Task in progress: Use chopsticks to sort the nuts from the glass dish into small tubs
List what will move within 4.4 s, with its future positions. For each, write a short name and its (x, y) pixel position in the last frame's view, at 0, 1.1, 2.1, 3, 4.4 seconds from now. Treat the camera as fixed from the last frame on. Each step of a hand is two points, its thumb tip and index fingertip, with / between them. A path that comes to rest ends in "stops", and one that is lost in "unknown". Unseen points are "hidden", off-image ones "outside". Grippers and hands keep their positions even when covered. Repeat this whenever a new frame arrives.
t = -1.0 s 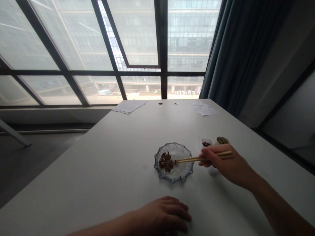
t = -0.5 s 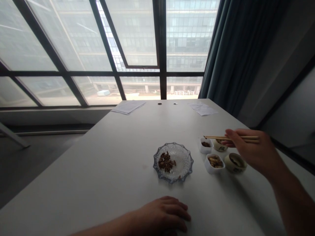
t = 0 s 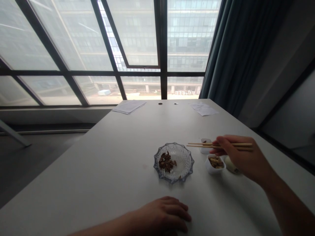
pair of wooden chopsticks: (220, 146) (240, 137) (201, 161) (195, 165) (199, 161)
right hand: (215, 137)/(212, 144) (233, 127)/(229, 133) (196, 152)/(194, 162) (190, 157)/(189, 170) (194, 152)/(193, 164)

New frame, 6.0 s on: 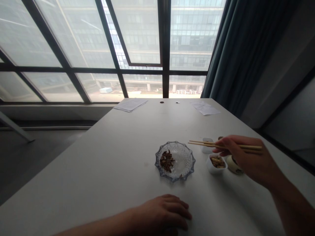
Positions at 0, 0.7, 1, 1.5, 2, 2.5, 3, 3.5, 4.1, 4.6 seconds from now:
pair of wooden chopsticks: (225, 146) (196, 163) (213, 153) (242, 139) (214, 151) (193, 163) (208, 153) (196, 162) (246, 138) (233, 141)
small brown nut: hidden (172, 165) (181, 152) hidden hidden hidden hidden hidden hidden hidden
small brown nut: hidden hidden hidden hidden hidden hidden hidden (171, 162) (208, 132) hidden
right hand: (220, 139)/(215, 145) (193, 154)/(190, 164) (210, 143)/(206, 151) (235, 130)/(233, 134) (209, 144)/(204, 151) (189, 157)/(187, 167) (205, 145)/(199, 152) (191, 155)/(189, 166) (239, 127)/(236, 133) (227, 132)/(223, 138)

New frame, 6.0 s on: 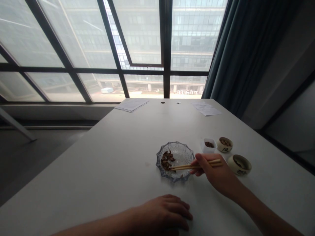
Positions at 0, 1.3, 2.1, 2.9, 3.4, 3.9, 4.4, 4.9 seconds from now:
pair of wooden chopsticks: (196, 166) (205, 162) (212, 158) (241, 135) (214, 147) (190, 160) stops
left hand: outside/(190, 234) outside/(191, 234) outside/(192, 235) outside/(195, 235) (182, 235)/(193, 230) (183, 235)/(194, 231) outside/(195, 234) outside/(195, 233)
right hand: (194, 155)/(191, 165) (200, 154)/(199, 163) (209, 146)/(205, 155) (237, 126)/(232, 132) (214, 138)/(208, 144) (188, 150)/(185, 159) (188, 149)/(185, 158) (187, 151)/(184, 159)

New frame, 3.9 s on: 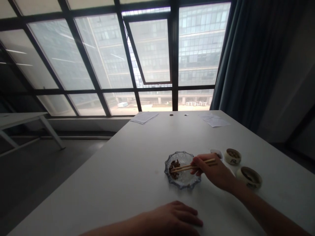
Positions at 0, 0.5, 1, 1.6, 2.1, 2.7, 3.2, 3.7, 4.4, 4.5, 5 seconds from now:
pair of wooden chopsticks: (194, 166) (193, 166) (193, 166) (194, 168) (253, 139) (240, 142) (199, 166) (197, 167) (195, 169) (194, 169) (237, 142)
small brown nut: hidden hidden hidden (173, 174) (219, 143) hidden hidden hidden hidden hidden hidden
small brown nut: hidden hidden hidden hidden hidden hidden hidden hidden (176, 175) (176, 175) (204, 145)
right hand: (192, 157)/(191, 166) (192, 156)/(191, 166) (191, 158)/(190, 167) (193, 155)/(193, 167) (248, 123)/(247, 136) (236, 132)/(231, 140) (197, 160)/(196, 166) unknown

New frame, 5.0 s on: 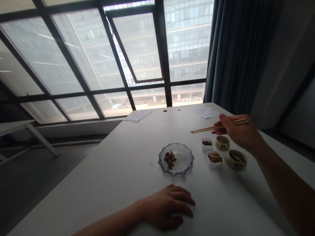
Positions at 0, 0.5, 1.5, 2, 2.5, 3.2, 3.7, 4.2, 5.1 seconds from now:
pair of wooden chopsticks: (220, 127) (232, 123) (187, 152) (196, 142) (230, 125) (195, 149) (188, 157) (192, 150) (216, 130)
small brown nut: hidden hidden (169, 161) (174, 151) hidden hidden hidden hidden hidden
right hand: (214, 116)/(214, 126) (224, 113)/(225, 121) (183, 146)/(184, 154) (193, 133)/(193, 141) (223, 116)/(224, 123) (190, 142)/(193, 150) (181, 151)/(186, 160) (186, 142)/(190, 151) (209, 123)/(210, 130)

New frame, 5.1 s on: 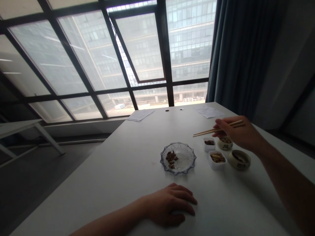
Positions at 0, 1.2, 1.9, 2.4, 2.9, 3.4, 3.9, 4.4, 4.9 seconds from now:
pair of wooden chopsticks: (219, 129) (191, 151) (190, 149) (163, 153) (159, 152) (161, 146) (222, 127) (196, 136) (187, 147)
small brown nut: hidden (159, 160) (157, 165) (157, 165) (155, 165) (152, 160) (206, 138) hidden hidden
right hand: (212, 122)/(212, 129) (186, 141)/(189, 151) (184, 145)/(186, 153) (155, 148)/(164, 158) (150, 144)/(159, 153) (154, 137)/(161, 148) (211, 119)/(217, 126) (189, 128)/(192, 137) (180, 143)/(186, 149)

